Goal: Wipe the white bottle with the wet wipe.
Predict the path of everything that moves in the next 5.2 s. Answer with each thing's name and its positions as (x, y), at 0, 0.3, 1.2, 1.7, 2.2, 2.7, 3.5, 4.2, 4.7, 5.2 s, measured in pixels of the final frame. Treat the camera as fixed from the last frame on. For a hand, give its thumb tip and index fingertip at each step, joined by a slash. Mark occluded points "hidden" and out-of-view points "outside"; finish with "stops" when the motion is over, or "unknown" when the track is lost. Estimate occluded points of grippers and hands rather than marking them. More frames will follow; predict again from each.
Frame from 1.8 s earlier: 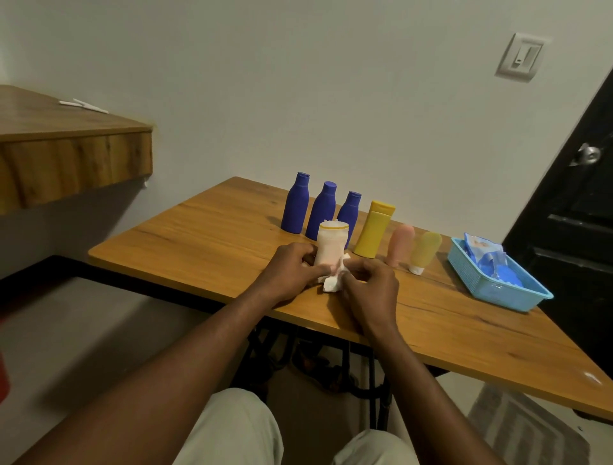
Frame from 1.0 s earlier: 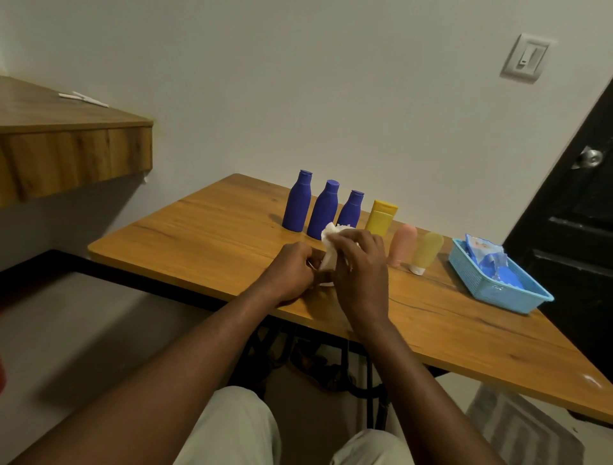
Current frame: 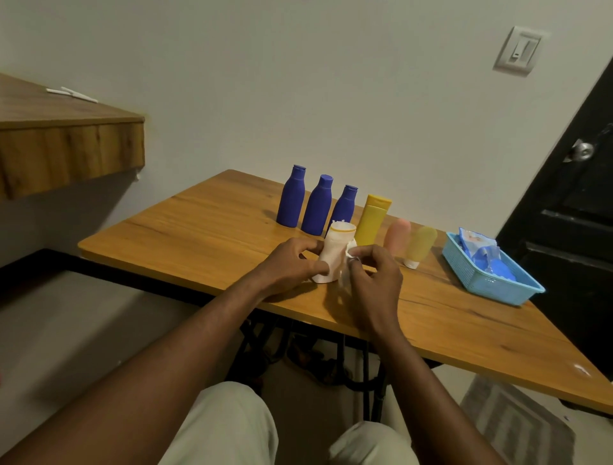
white wet wipe: (347, 268) (342, 273) (344, 288) (356, 241) (353, 237) (344, 228) (334, 280) (341, 277) (342, 285) (343, 283)
left hand: (327, 266)/(329, 247) (332, 248)/(333, 241) (339, 263)/(335, 249) (338, 264)/(334, 250) (339, 264)/(333, 250) (340, 265)/(333, 252) (333, 274)/(325, 258) (336, 261)/(328, 252) (341, 265)/(323, 242) (334, 264)/(321, 243)
right hand: (354, 256)/(351, 253) (348, 260)/(346, 255) (348, 268)/(341, 264) (359, 248)/(353, 223) (367, 243)/(351, 221) (350, 245)/(340, 221) (345, 270)/(346, 259) (342, 270)/(343, 258) (344, 279)/(332, 260) (347, 269)/(344, 259)

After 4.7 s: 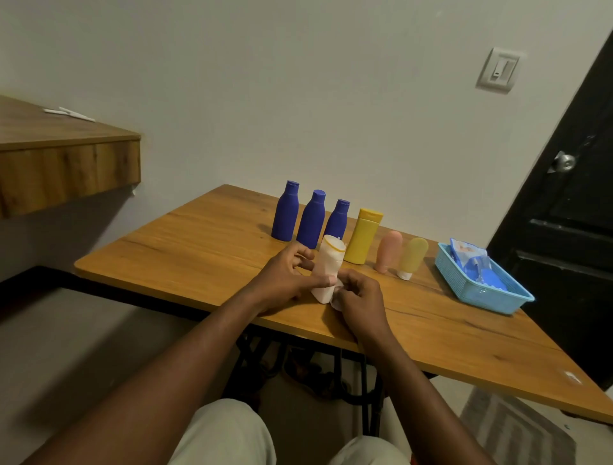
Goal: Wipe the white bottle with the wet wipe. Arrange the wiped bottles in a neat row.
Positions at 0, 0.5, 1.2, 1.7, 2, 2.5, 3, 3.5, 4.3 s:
white bottle with orange-trimmed cap: (328, 268) (323, 263) (310, 251) (271, 222) (260, 212) (258, 207) (260, 208) (262, 202) (262, 202)
white wet wipe: (336, 298) (336, 296) (325, 272) (288, 246) (272, 244) (264, 244) (264, 244) (291, 240) (344, 291)
left hand: (334, 279)/(317, 256) (327, 278)/(315, 257) (309, 261)/(306, 249) (268, 231)/(267, 223) (255, 221)/(257, 214) (252, 215)/(255, 210) (251, 217)/(256, 210) (282, 217)/(280, 212) (341, 299)/(350, 273)
right hand: (338, 293)/(325, 274) (340, 282)/(337, 273) (327, 262)/(326, 250) (289, 245)/(288, 225) (277, 237)/(272, 224) (271, 233)/(268, 222) (271, 233)/(266, 230) (301, 232)/(295, 231) (352, 293)/(346, 283)

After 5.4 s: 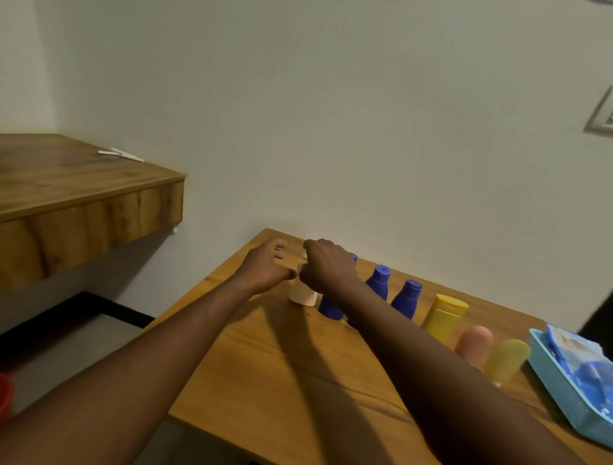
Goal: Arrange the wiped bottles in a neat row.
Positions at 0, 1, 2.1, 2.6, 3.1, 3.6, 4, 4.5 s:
white bottle with orange-trimmed cap: (303, 288) (305, 242) stops
tall blue bottle: (331, 307) (331, 307) (331, 307) (331, 307) (341, 288) (335, 246) stops
left hand: (297, 273)/(286, 243) (304, 237)/(294, 225) (296, 244)/(291, 236) (307, 254)/(311, 242) (347, 285)/(333, 267) (342, 265)/(327, 243) (337, 269)/(325, 247) (337, 280)/(330, 257)
right hand: (299, 265)/(308, 255) (307, 221)/(309, 212) (305, 224)/(309, 216) (331, 234)/(332, 236) (348, 268)/(342, 257) (342, 232)/(338, 220) (340, 228)/(339, 220) (339, 226)/(338, 219)

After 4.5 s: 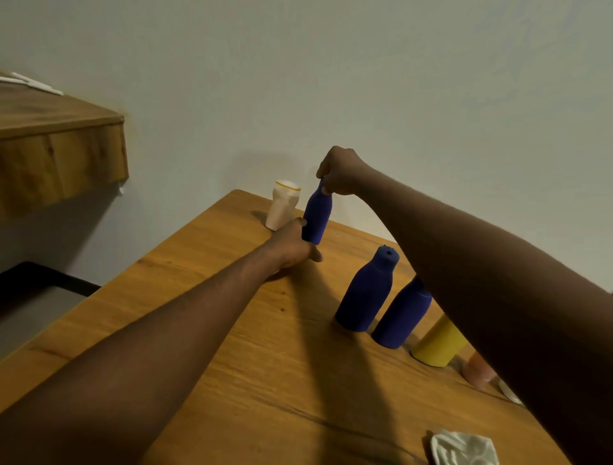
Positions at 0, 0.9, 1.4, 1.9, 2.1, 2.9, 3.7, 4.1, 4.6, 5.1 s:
medium blue bottle: (367, 290) (367, 290) (372, 288) (351, 231) (350, 230) (345, 223) stops
small blue bottle: (402, 314) (402, 314) (402, 314) (402, 314) (402, 314) (402, 314) (405, 315) (404, 296) (377, 245) (375, 238)
left hand: (323, 260)/(314, 228) (346, 247)/(338, 235) (373, 310)/(358, 275) (351, 275)/(340, 245) (346, 267)/(339, 244) (349, 264)/(340, 244) (384, 322)/(381, 284) (396, 328)/(388, 290) (366, 276)/(364, 251) (364, 264)/(366, 248)
right hand: (327, 188)/(326, 179) (365, 232)/(360, 220) (385, 269)/(380, 250) (368, 213)/(358, 200) (367, 213)/(355, 201) (366, 202)/(353, 183) (431, 294)/(408, 263) (427, 272)/(415, 256) (394, 223)/(384, 210) (389, 215)/(379, 202)

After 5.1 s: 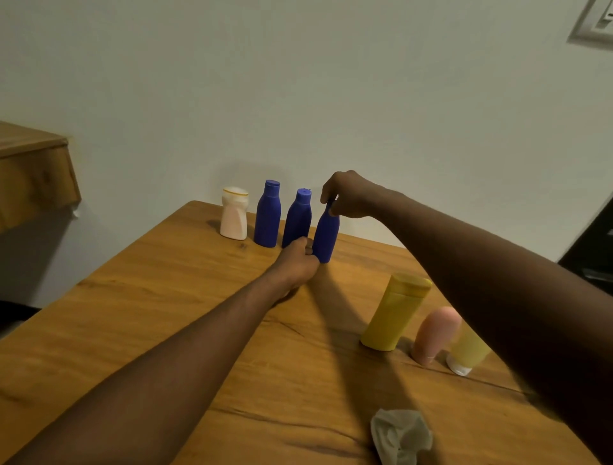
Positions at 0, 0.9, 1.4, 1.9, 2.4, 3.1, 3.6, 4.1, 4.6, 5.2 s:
yellow bottle: (395, 312) (395, 312) (387, 311) (383, 266) (355, 236) stops
pink squeeze tube: (436, 335) (436, 335) (436, 335) (436, 335) (436, 335) (436, 335) (434, 335) (428, 323) (397, 259) (382, 250)
left hand: (316, 260)/(318, 245) (337, 264)/(333, 239) (385, 303)/(384, 280) (371, 281)/(368, 257) (353, 277)/(345, 252) (365, 284)/(354, 253) (428, 323)/(427, 312) (425, 339)/(431, 325) (399, 290)/(395, 270) (388, 280)/(378, 262)
right hand: (334, 210)/(325, 198) (356, 221)/(353, 213) (408, 301)/(392, 270) (396, 252)/(388, 230) (364, 222)/(360, 204) (380, 235)/(373, 212) (454, 320)/(436, 305) (450, 306)/(436, 298) (413, 240)/(405, 236) (398, 233)/(392, 231)

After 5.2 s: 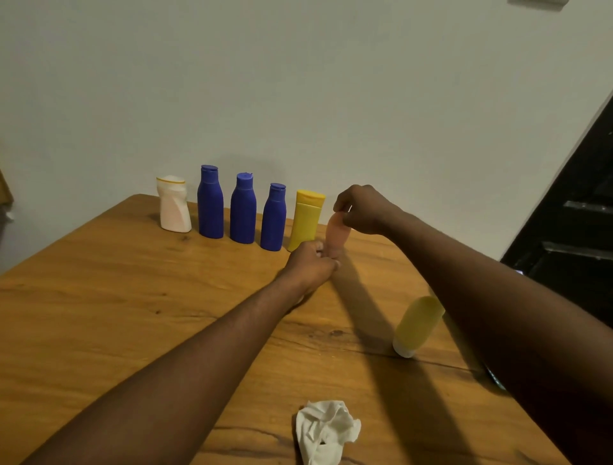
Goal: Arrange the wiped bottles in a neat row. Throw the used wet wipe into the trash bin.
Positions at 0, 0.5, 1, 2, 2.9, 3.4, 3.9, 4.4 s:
pale yellow squeeze tube: (418, 325) (418, 325) (418, 325) (383, 255) (365, 239) (368, 239) (377, 252) (377, 252)
left hand: (337, 264)/(329, 246) (349, 257)/(334, 238) (389, 291)/(387, 268) (380, 284)/(369, 258) (364, 277)/(366, 262) (352, 276)/(353, 255) (329, 329)/(320, 290) outside/(310, 448)
right hand: (347, 215)/(342, 214) (349, 217)/(339, 201) (419, 262)/(400, 257) (396, 242)/(383, 228) (375, 229)/(367, 213) (380, 237)/(374, 208) (369, 317)/(357, 282) outside/(318, 460)

